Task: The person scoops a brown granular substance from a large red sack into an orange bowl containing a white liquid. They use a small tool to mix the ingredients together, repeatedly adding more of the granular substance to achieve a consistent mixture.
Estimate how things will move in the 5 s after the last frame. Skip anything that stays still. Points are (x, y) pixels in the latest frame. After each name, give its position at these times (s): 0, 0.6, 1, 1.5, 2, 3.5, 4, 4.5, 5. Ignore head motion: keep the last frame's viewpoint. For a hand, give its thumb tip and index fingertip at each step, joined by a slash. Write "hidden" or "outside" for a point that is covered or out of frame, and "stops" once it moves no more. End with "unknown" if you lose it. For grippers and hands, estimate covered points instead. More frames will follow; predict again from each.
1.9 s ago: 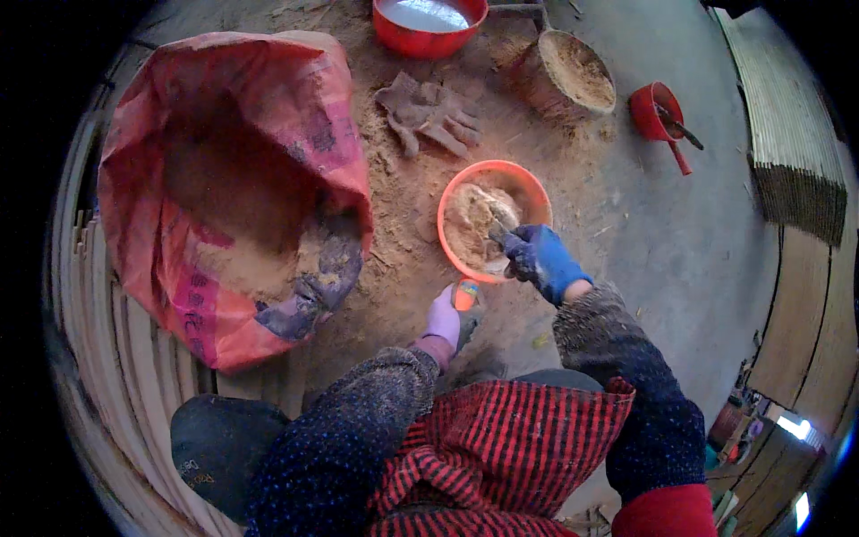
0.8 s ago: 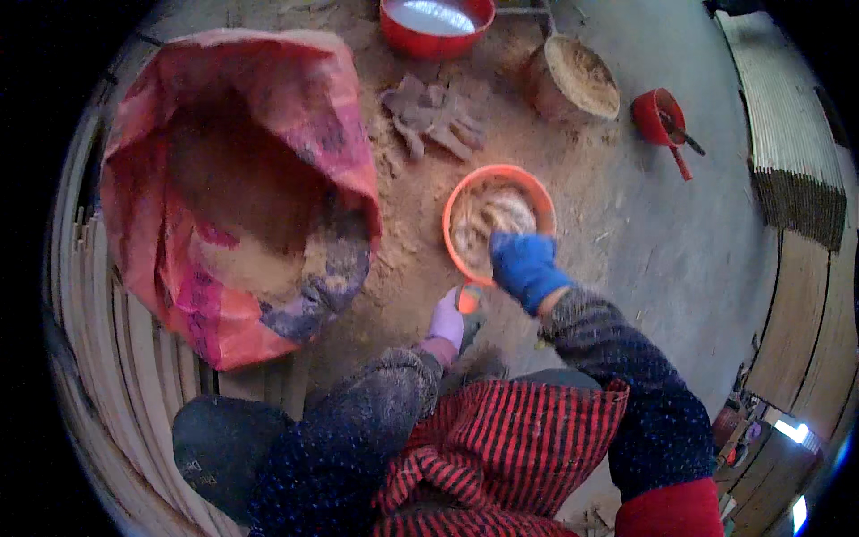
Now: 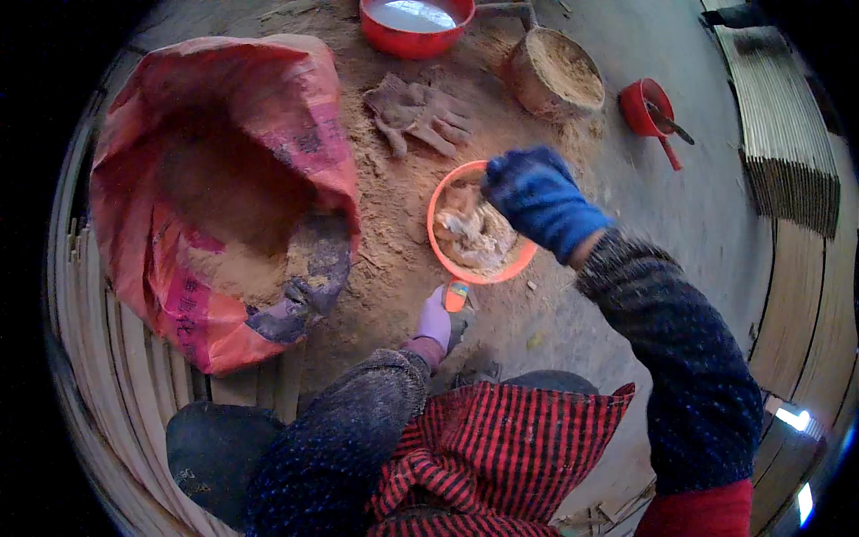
small black-handled putty knife: (481, 192) (517, 232) (527, 216) (510, 259) (491, 252) (495, 278) (506, 234) (506, 213) (529, 205)
right hand: (499, 181)/(499, 181) (543, 253)/(542, 243) (543, 233)/(549, 235) (528, 268)/(530, 270) (502, 267)/(506, 269) (502, 299)/(495, 298) (513, 243)/(513, 254) (511, 222)/(519, 238) (551, 219)/(560, 219)

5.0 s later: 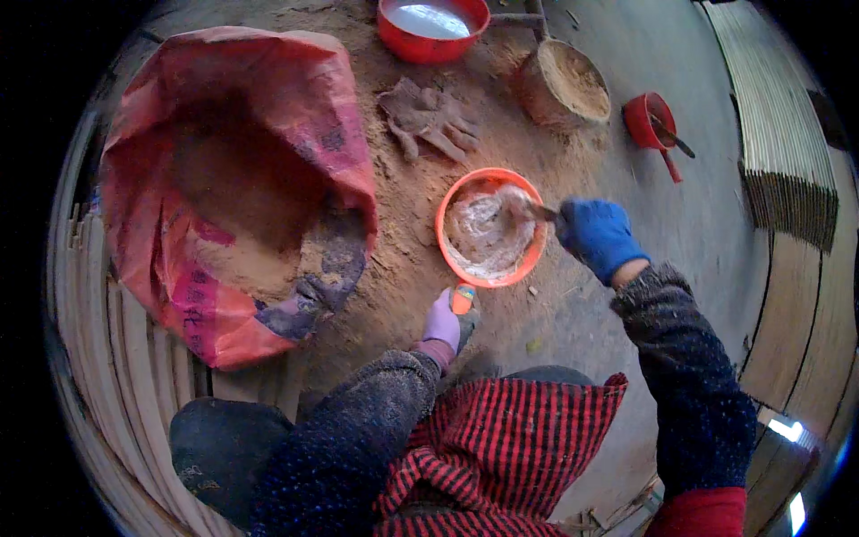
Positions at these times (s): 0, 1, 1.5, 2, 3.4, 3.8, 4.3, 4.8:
small black-handled putty knife: (541, 212) (519, 236) (520, 235) (523, 236) (532, 239) (513, 249) (542, 230) (498, 260)
left hand: (477, 311)/(467, 293) (256, 262)/(261, 211) (307, 239)/(320, 202) (261, 212)/(262, 187) (385, 219)/(395, 210) (260, 192)/(261, 168) (476, 294)/(467, 283) (482, 304)/(471, 284)
right hand: (562, 226)/(570, 227) (538, 254)/(538, 247) (540, 253)/(540, 248) (539, 254)/(541, 250) (554, 260)/(554, 254) (541, 275)/(541, 271) (559, 251)/(562, 250) (514, 273)/(519, 270)

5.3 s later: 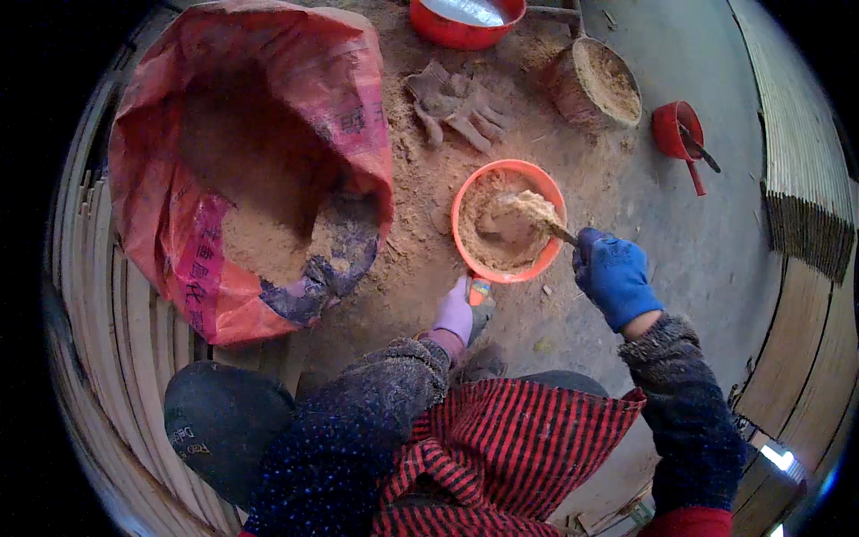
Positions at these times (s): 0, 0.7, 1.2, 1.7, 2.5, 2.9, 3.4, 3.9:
orange plastic bowl with handle: (509, 222) (517, 223) (516, 222) (520, 220) (523, 222) (530, 220) (514, 219) (529, 221)
small black-handled putty knife: (558, 232) (535, 245) (529, 276) (539, 242) (553, 254) (514, 232) (553, 201) (562, 202)
left hand: (492, 302)/(483, 282) (496, 299)/(486, 278) (497, 298)/(489, 282) (498, 300)/(492, 283) (497, 299)/(489, 277) (504, 286)/(503, 278) (496, 301)/(487, 279) (498, 297)/(492, 282)
right hand: (583, 255)/(585, 251) (556, 258)/(560, 253) (543, 287)/(538, 289) (545, 251)/(546, 264) (560, 260)/(564, 268) (519, 262)/(520, 255) (573, 220)/(577, 220) (576, 220)/(574, 214)

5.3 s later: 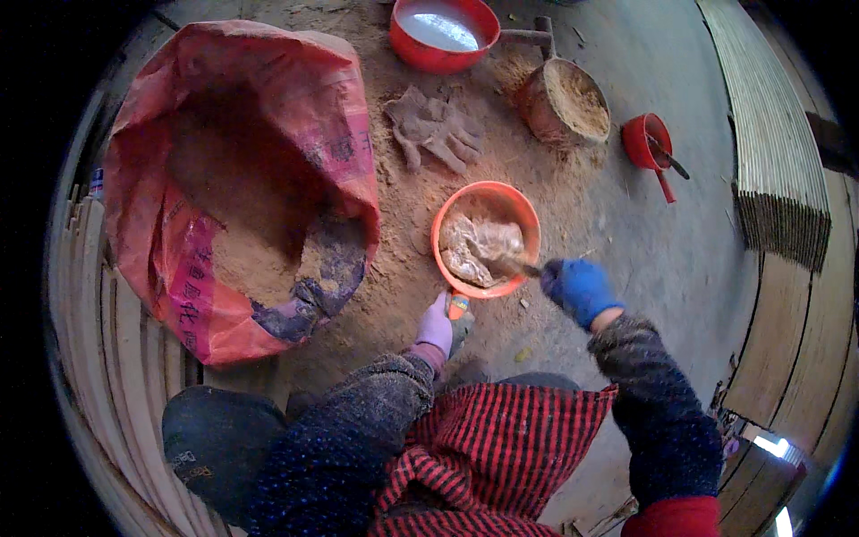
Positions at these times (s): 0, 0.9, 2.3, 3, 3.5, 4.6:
small black-handled putty knife: (525, 268) (518, 242) (498, 266) (475, 238) (516, 224) (511, 251)
right hand: (550, 273)/(553, 272) (539, 264)/(536, 256) (511, 283)/(518, 282) (486, 261)/(476, 255) (532, 238)/(539, 239) (539, 269)/(540, 263)

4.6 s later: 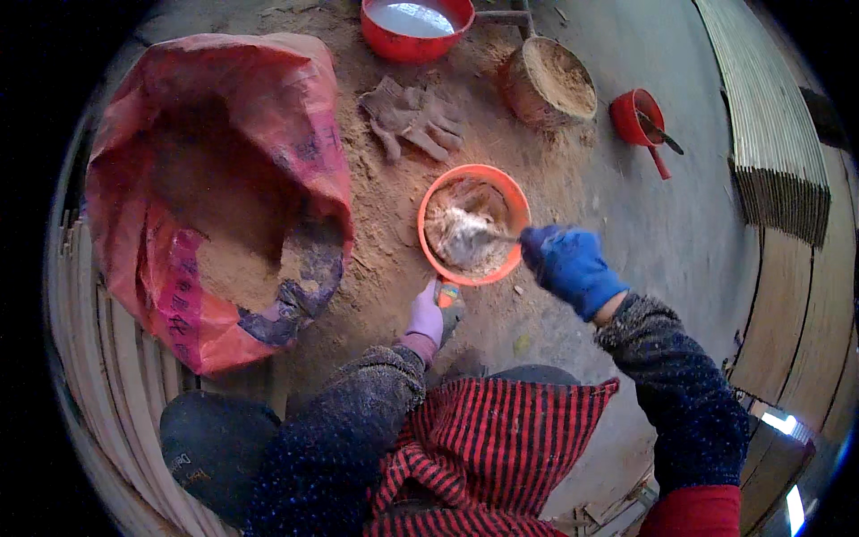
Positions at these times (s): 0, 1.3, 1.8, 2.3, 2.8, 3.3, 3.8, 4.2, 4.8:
orange plastic bowl with handle: (474, 226) (454, 231) (478, 223) (483, 224) (479, 226) (466, 226) (477, 226) stops
small black-handled putty knife: (503, 238) (485, 259) (495, 236) (504, 212) (521, 243) (512, 231) (515, 191) (495, 276) (495, 244)
left hand: (464, 307)/(452, 289) (434, 299)/(428, 286) (461, 300)/(450, 278) (466, 302)/(456, 278) (471, 305)/(458, 284) (456, 307)/(443, 283) (467, 306)/(458, 286) (463, 305)/(451, 285) (464, 303)/(452, 278)
right hand: (534, 256)/(534, 249) (487, 263)/(490, 273) (495, 243)/(502, 257) (504, 221)/(511, 230) (544, 250)/(551, 249) (541, 255)/(542, 248) (543, 209)/(543, 202) (508, 293)/(495, 288) (500, 251)/(499, 265)

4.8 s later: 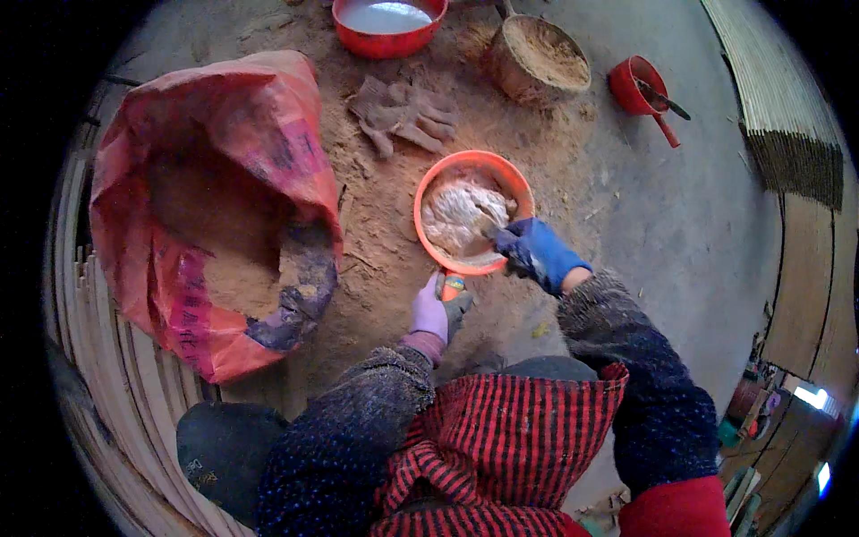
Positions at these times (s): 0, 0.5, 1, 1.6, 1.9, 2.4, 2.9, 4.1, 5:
small black-handled putty knife: (491, 231) (506, 232) (504, 231) (499, 238) (489, 241) (495, 243) (482, 241) (504, 259) (499, 255)
left hand: (468, 295)/(454, 271) (256, 274)/(250, 229) (272, 286)/(274, 266) (338, 233)/(345, 197) (492, 220)/(493, 194) (255, 249)/(260, 227) (249, 275)/(250, 263) (436, 190)/(438, 173) (469, 193)/(475, 182)
right hand: (496, 237)/(498, 252) (522, 237)/(528, 242) (515, 241)/(521, 244) (509, 248)/(517, 250) (501, 255)/(510, 257) (507, 257)/(516, 258) (495, 256)/(502, 256) (531, 216)/(528, 217) (501, 267)/(516, 259)

